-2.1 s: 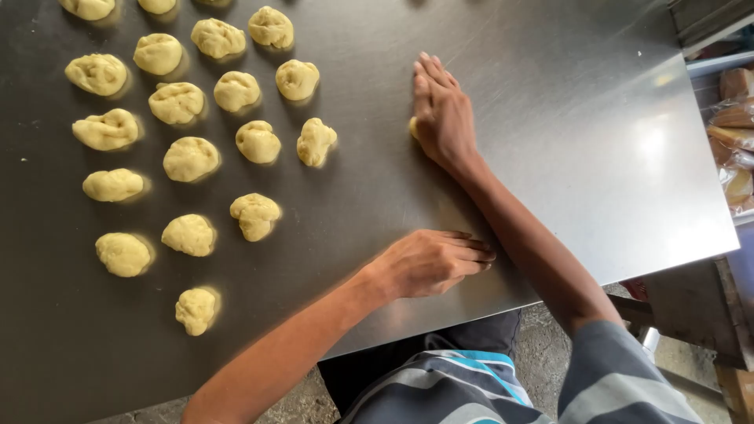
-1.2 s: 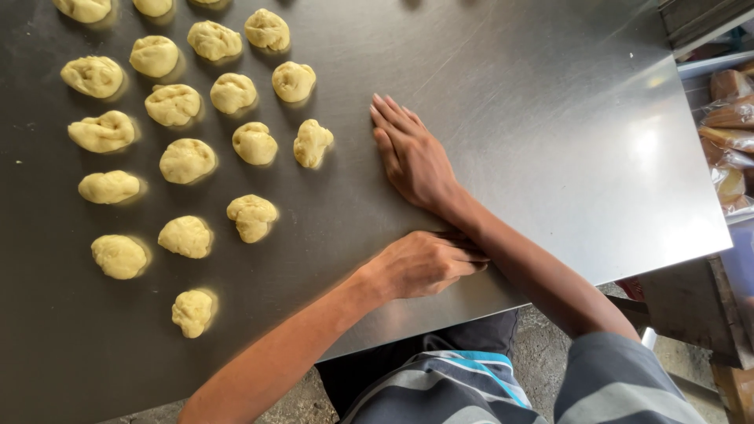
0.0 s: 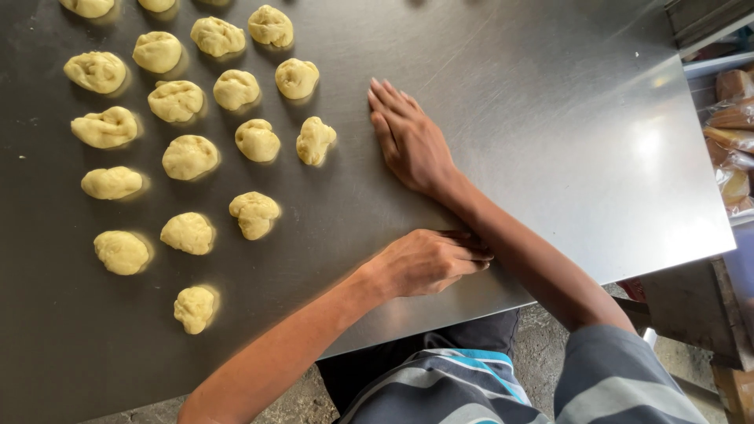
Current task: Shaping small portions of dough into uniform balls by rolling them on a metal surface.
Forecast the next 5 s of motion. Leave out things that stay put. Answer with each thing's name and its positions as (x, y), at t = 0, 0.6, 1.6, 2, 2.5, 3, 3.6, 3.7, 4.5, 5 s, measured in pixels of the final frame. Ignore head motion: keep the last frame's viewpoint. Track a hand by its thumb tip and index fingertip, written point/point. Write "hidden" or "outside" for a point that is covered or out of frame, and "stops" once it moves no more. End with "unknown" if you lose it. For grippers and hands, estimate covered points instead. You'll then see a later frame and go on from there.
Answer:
right hand: (375, 117)/(367, 89) (373, 102)/(366, 76) (426, 87)/(419, 64) (375, 134)/(369, 108) (376, 89)/(372, 65) (416, 67)/(412, 49) (434, 84)/(429, 66) (406, 68)/(403, 50) (364, 114)/(358, 88) (389, 71)/(386, 52)

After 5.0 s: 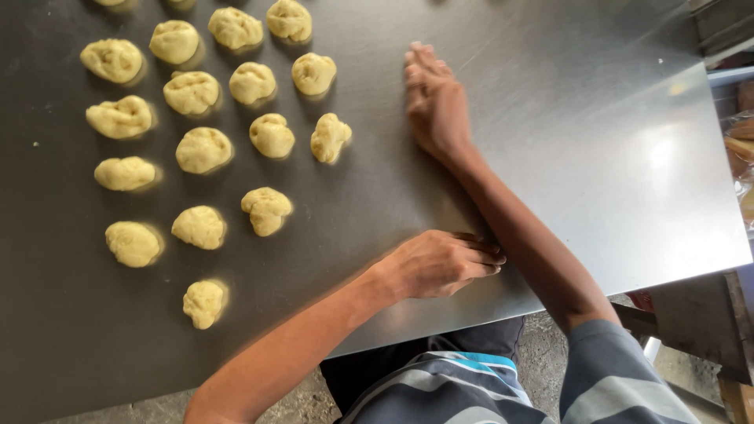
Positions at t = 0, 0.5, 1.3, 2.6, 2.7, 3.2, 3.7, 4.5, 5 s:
left hand: (476, 270)/(498, 270) (469, 270)/(499, 270) (474, 270)/(501, 269) (472, 270)/(497, 269) (472, 270)/(498, 270) (473, 268)/(499, 269) (476, 272)/(482, 279) (473, 270)/(500, 269) (477, 273)/(498, 270)
right hand: (411, 71)/(408, 52) (447, 98)/(442, 74) (404, 77)/(404, 54) (389, 77)/(386, 58) (381, 110)/(374, 84) (464, 102)/(447, 89) (403, 155)/(401, 126) (455, 107)/(455, 80) (432, 136)/(428, 110)

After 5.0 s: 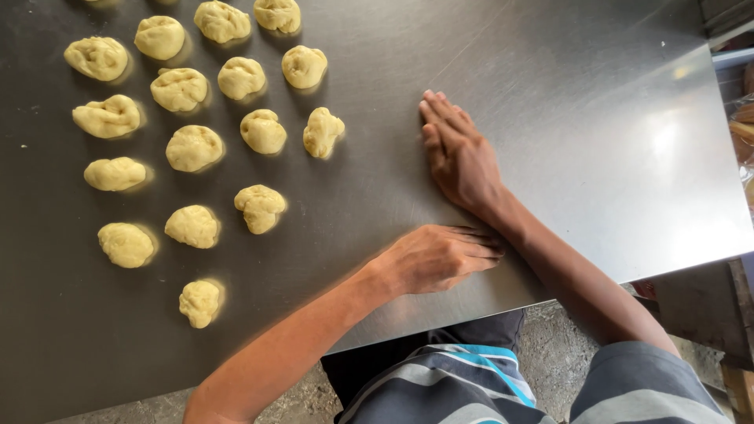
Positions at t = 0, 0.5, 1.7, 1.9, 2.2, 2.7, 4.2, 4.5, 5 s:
small yellow dough ball: hidden hidden hidden (426, 138) (419, 130) (407, 117) hidden (422, 111) (422, 133)
right hand: (425, 129)/(420, 102) (395, 124)/(379, 103) (380, 132)/(369, 107) (433, 113)/(427, 92) (381, 95)/(372, 74) (406, 63)/(400, 45) (377, 121)/(367, 95) (432, 88)/(432, 53) (433, 109)/(427, 87)

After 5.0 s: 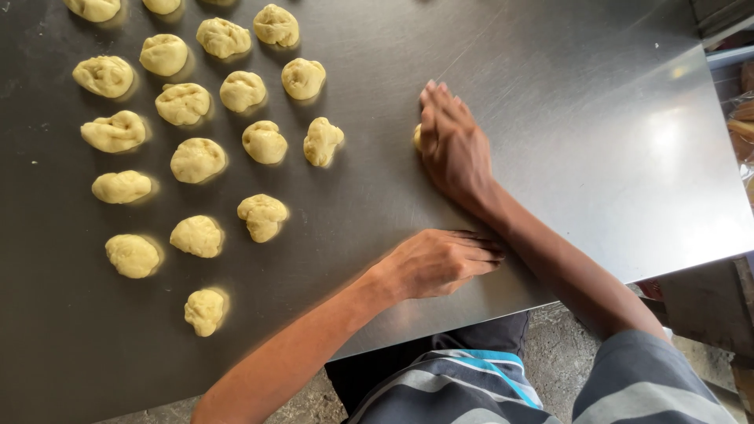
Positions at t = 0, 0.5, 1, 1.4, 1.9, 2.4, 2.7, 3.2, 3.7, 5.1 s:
small yellow dough ball: (418, 137) (413, 127) (409, 118) (405, 111) (418, 138) (404, 130) (397, 126) (407, 158) hidden hidden
right hand: (428, 113)/(423, 92) (400, 120)/(395, 100) (365, 115)/(354, 94) (412, 66)/(404, 48) (428, 107)/(425, 87) (380, 149)/(371, 125) (397, 87)/(387, 68) (411, 148)/(395, 131) (362, 125)/(357, 93) (375, 144)/(366, 115)

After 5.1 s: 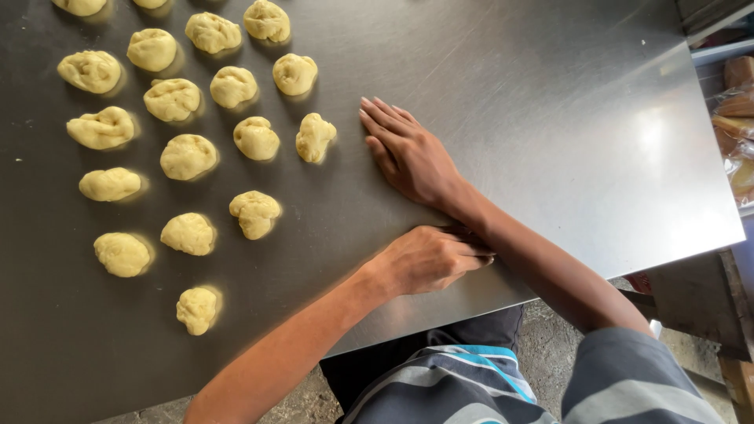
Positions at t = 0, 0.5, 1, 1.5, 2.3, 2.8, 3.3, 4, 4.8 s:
right hand: (369, 141)/(360, 112) (355, 107)/(349, 76) (355, 98)/(370, 55) (379, 85)/(379, 55) (358, 115)/(353, 82) (357, 94)/(354, 60) (365, 67)/(366, 41) (348, 81)/(342, 64) (402, 103)/(399, 80)

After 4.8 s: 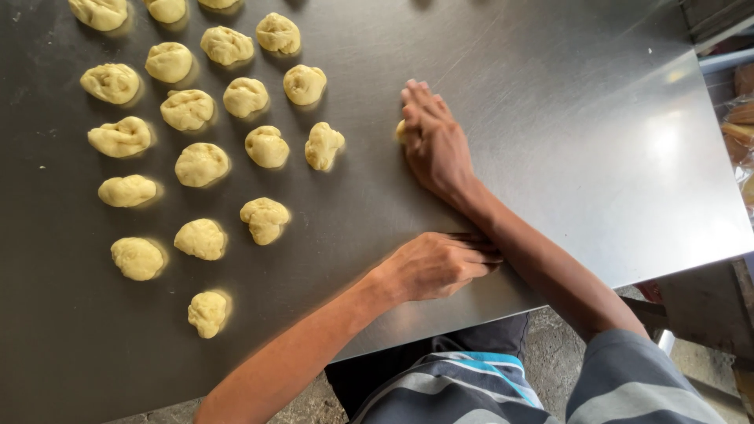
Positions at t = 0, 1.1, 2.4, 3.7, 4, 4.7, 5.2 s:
small yellow dough ball: (401, 132) (404, 145) (419, 145) (411, 126) (406, 125) (392, 123) (383, 121)
right hand: (408, 112)/(405, 90) (405, 124)/(398, 104) (428, 113)/(422, 89) (418, 84)/(413, 62) (360, 80)/(352, 57) (360, 116)/(347, 90) (368, 55)/(364, 35)

